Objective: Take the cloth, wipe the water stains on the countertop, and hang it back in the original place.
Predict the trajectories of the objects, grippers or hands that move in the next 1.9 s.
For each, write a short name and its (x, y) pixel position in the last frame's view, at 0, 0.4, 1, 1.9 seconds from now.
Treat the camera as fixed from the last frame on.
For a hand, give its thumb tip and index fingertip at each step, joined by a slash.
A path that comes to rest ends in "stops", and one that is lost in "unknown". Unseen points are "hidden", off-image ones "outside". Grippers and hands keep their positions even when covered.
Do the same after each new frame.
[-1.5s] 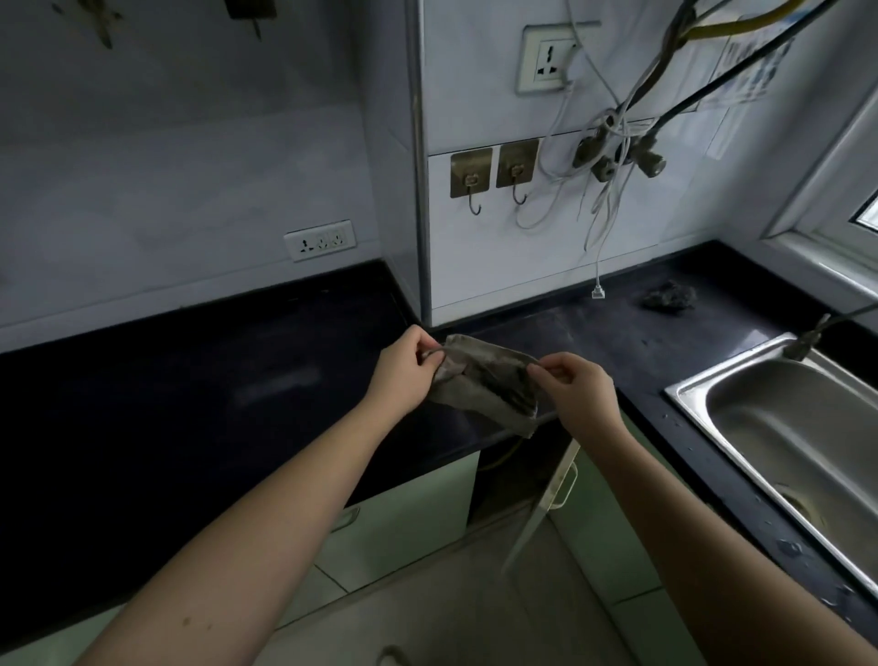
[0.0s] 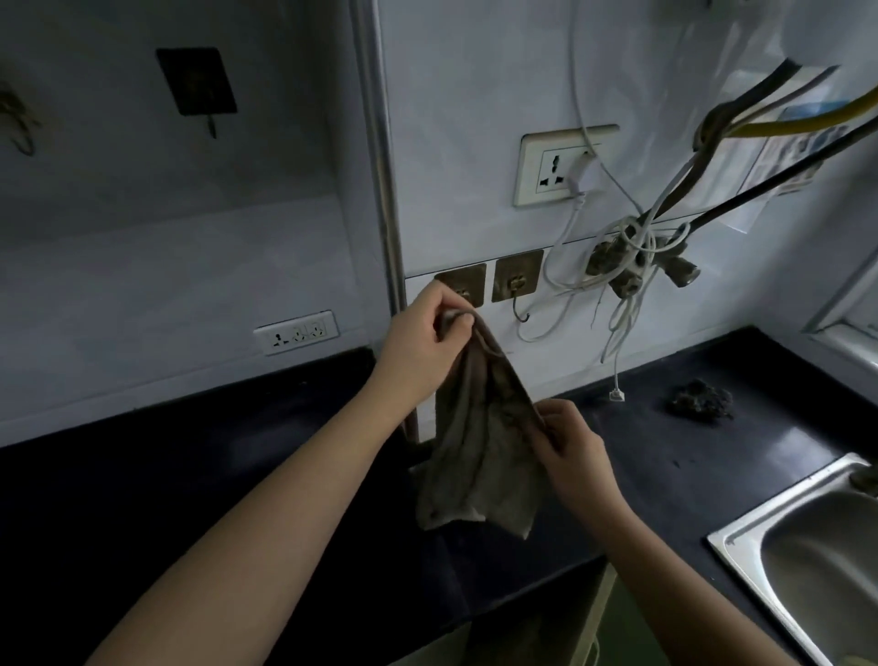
gray cleaning cloth: (477, 437) (509, 402) (489, 359) (506, 365)
left hand: (469, 314)/(471, 311) (479, 347)/(479, 314) (433, 328)/(441, 312) (448, 356)/(445, 365)
right hand: (525, 425)/(528, 416) (565, 353)/(563, 348) (550, 323)/(531, 303) (562, 340)/(552, 344)

